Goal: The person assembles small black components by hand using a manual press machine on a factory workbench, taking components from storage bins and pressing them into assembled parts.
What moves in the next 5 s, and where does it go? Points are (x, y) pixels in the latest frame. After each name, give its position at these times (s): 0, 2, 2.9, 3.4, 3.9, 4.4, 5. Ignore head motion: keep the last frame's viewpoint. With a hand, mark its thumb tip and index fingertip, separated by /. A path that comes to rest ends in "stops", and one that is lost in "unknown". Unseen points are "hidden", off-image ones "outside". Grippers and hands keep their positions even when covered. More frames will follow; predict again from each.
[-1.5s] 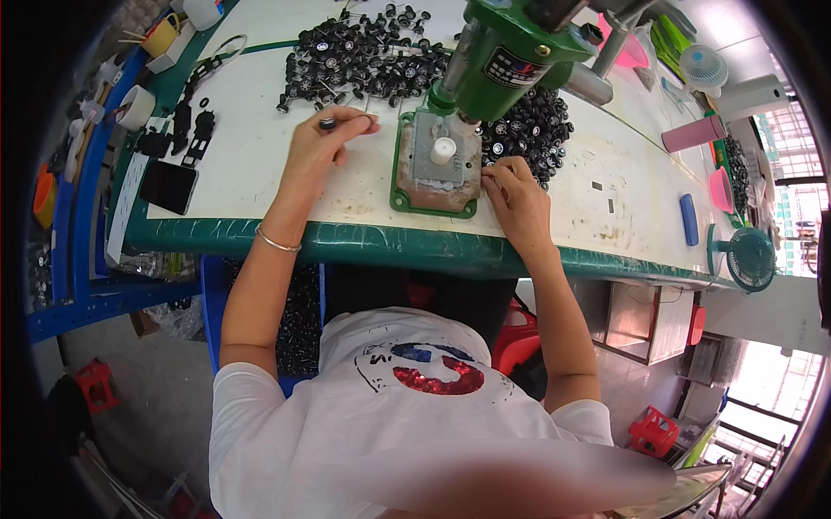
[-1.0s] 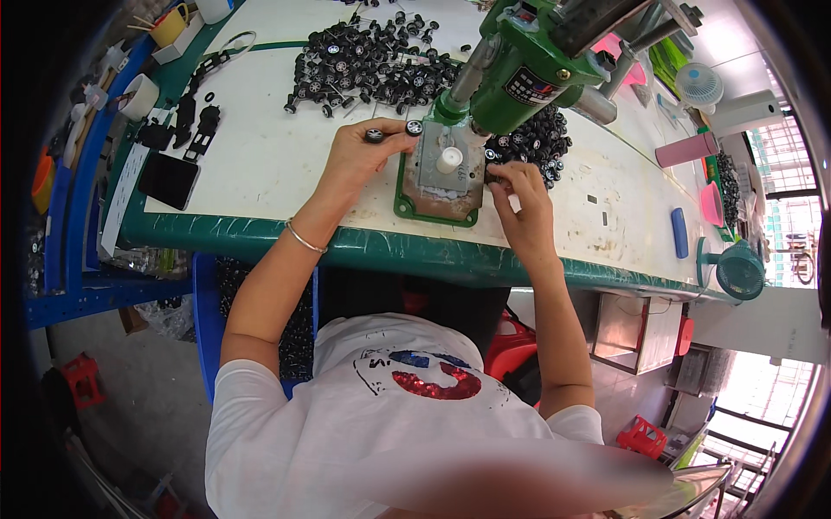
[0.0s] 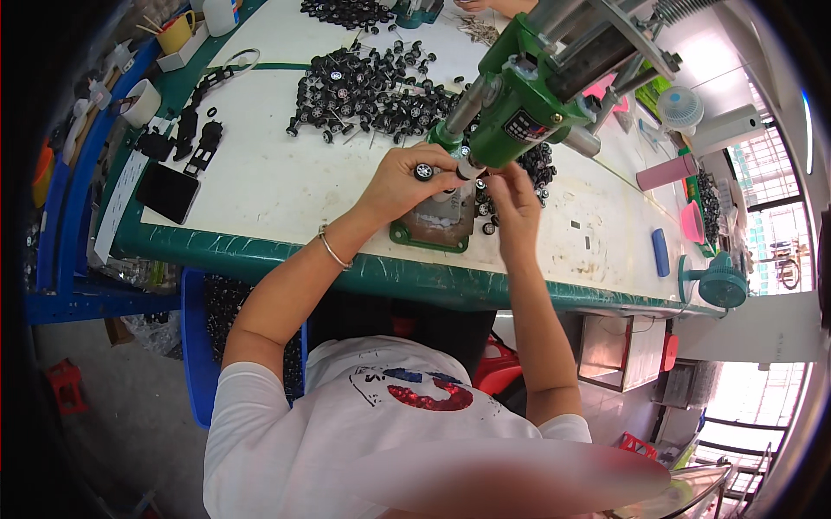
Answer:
metal press lever with red knob: (610, 99) (638, 146) (627, 93) (616, 101) stops
bunch of black toy wheels on axles: (423, 171) (412, 176) (356, 125) (364, 127) (350, 132) (383, 151) (439, 164)
small black toy wheel: hidden (488, 228) (488, 228) (488, 228) (481, 209) (446, 185) (448, 189)
left hand: (458, 184)/(460, 174) (450, 189)/(450, 176) (381, 125)/(376, 122) (373, 134)/(364, 118) (379, 131)/(378, 128) (415, 162)/(414, 156) (462, 182)/(460, 176)
right hand: (490, 180)/(499, 154) (751, 179)/(720, 191) (672, 57)/(643, 38) (489, 229)/(493, 219) (482, 205)/(478, 198) (455, 174)/(446, 168) (644, 101)/(625, 86)

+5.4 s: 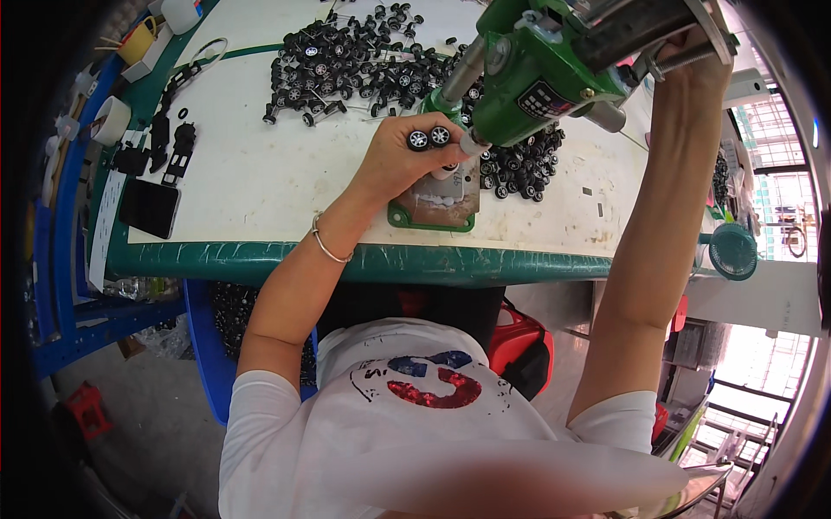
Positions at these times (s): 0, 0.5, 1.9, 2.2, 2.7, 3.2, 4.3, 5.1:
metal press lever with red knob: (656, 60) (670, 95) (635, 64) (635, 64) (635, 64) (635, 64) (635, 64) (660, 80)
bunch of black toy wheels on axles: (428, 138) (424, 142) (382, 120) (358, 117) (401, 118) (398, 134) (423, 147) (418, 144)
small black toy wheel: hidden hidden hidden hidden (492, 179) (488, 166) hidden (448, 166)
left hand: (461, 154)/(452, 152) (458, 157)/(449, 154) (378, 124)/(382, 113) (385, 119)/(377, 114) (437, 127)/(432, 120) (439, 142)/(434, 134) (457, 162)/(458, 150) (458, 160)/(457, 148)

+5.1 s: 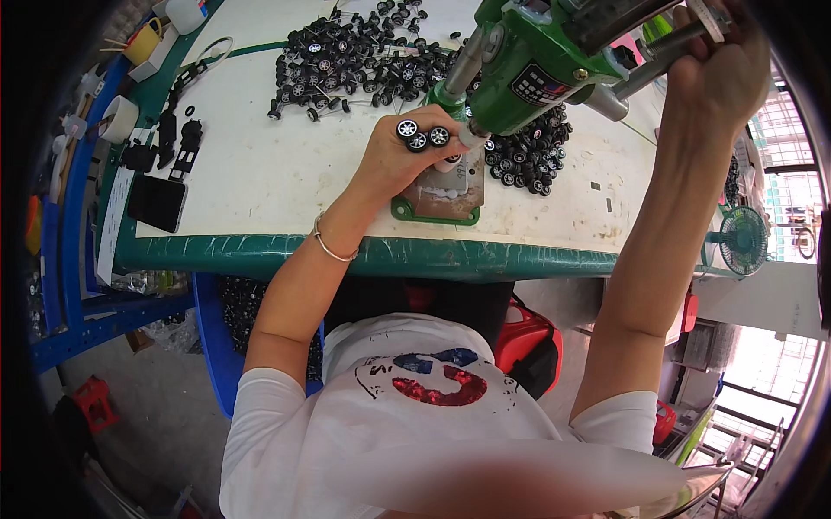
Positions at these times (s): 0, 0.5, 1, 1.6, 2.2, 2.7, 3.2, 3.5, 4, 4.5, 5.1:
metal press lever with red knob: (660, 62) (672, 95) (686, 122) (643, 41) (638, 49) (638, 49) (638, 49) (638, 49) (638, 49) (648, 49) (666, 73)
bunch of black toy wheels on axles: (421, 136) (417, 139) (425, 140) (372, 101) (355, 91) (371, 119) (391, 126) (401, 131) (422, 126) (419, 126) (414, 129)
small black toy wheel: hidden hidden hidden hidden hidden (493, 156) (448, 153) stops
left hand: (462, 152)/(460, 140) (459, 158)/(454, 145) (459, 152)/(464, 134) (414, 108)/(411, 108) (374, 100)/(360, 94) (404, 111)/(405, 106) (434, 138)/(430, 131) (444, 148)/(440, 138) (467, 147)/(462, 136) (465, 148)/(464, 133) (458, 149)/(459, 134)

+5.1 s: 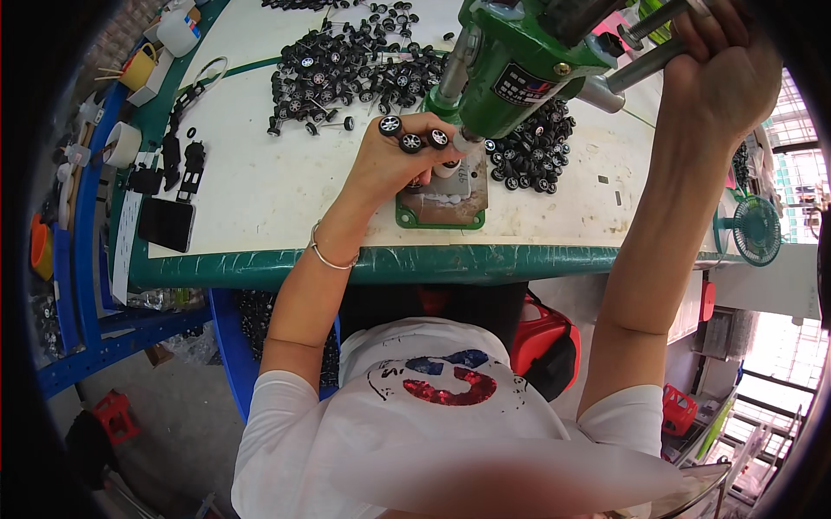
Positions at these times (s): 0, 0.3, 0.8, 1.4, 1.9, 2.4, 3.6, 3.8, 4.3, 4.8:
metal press lever with red knob: (656, 60) (661, 71) (668, 97) (665, 39) (628, 30) (629, 34) stops
bunch of black toy wheels on axles: (412, 136) (411, 138) (418, 139) (420, 128) (320, 137) (331, 124) (402, 136) (409, 134) stops
small black toy wheel: hidden hidden hidden hidden hidden (501, 172) (452, 159) stops
left hand: (458, 154)/(457, 137) (457, 156)/(455, 140) (460, 158)/(456, 145) (452, 140)/(452, 131) (346, 122)/(340, 124) (355, 127)/(347, 129) (449, 148)/(445, 141) (456, 153)/(452, 142) (459, 150)/(453, 140) (460, 152)/(458, 139)

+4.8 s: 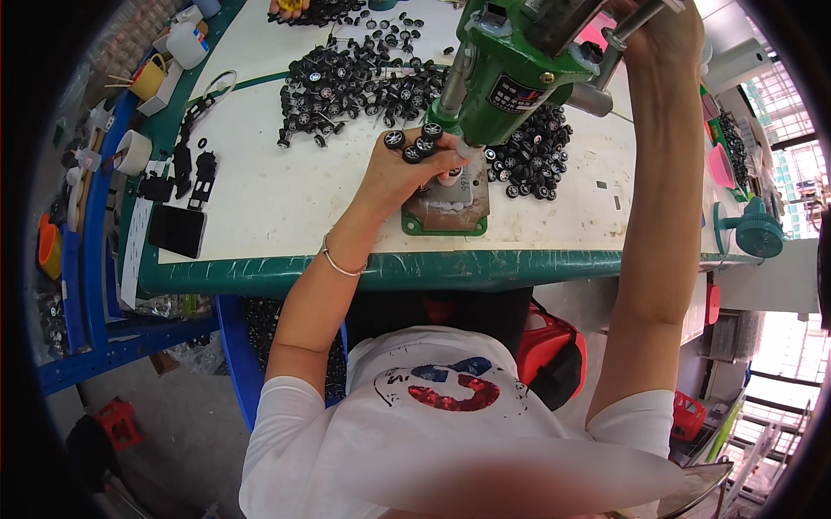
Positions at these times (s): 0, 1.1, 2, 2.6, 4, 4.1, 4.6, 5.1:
metal press lever with red knob: (617, 42) (637, 95) (619, 32) (614, 40) stops
bunch of black toy wheels on axles: (414, 144) (433, 144) (391, 147) (256, 294) hidden hidden hidden hidden
small yellow packet: hidden (243, 170) (243, 170) (243, 170) hidden hidden hidden (319, 189)
small yellow packet: hidden (266, 96) (266, 96) (266, 96) (266, 96) (266, 96) (284, 135) (311, 188)
left hand: (461, 161)/(459, 149) (470, 158)/(465, 141) (400, 117)/(410, 123) (270, 285)/(276, 291) (245, 130)/(254, 101) (251, 108)/(256, 82) (258, 93)/(253, 89) (305, 143)/(305, 123)

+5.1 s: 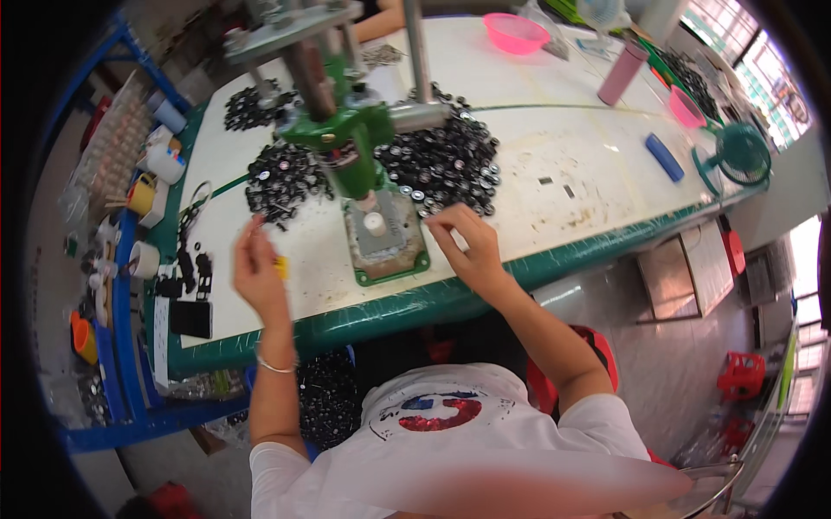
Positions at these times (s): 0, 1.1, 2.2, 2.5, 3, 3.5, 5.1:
small yellow packet: (279, 267) hidden hidden (538, 391) (535, 401) hidden hidden
small yellow packet: (279, 267) hidden hidden (539, 391) (535, 401) hidden hidden
left hand: (262, 234)/(260, 218) (472, 274)/(478, 257) (455, 257)/(458, 243) (451, 256)/(455, 245) (445, 255)/(450, 245) (441, 253)/(447, 243) (448, 262)/(448, 254)
right hand: (434, 229)/(429, 224) (463, 276)/(451, 283) (525, 387)/(529, 399) (529, 397)/(528, 405) (519, 409)/(519, 414) (525, 419)/(522, 425) (516, 416)/(514, 416)

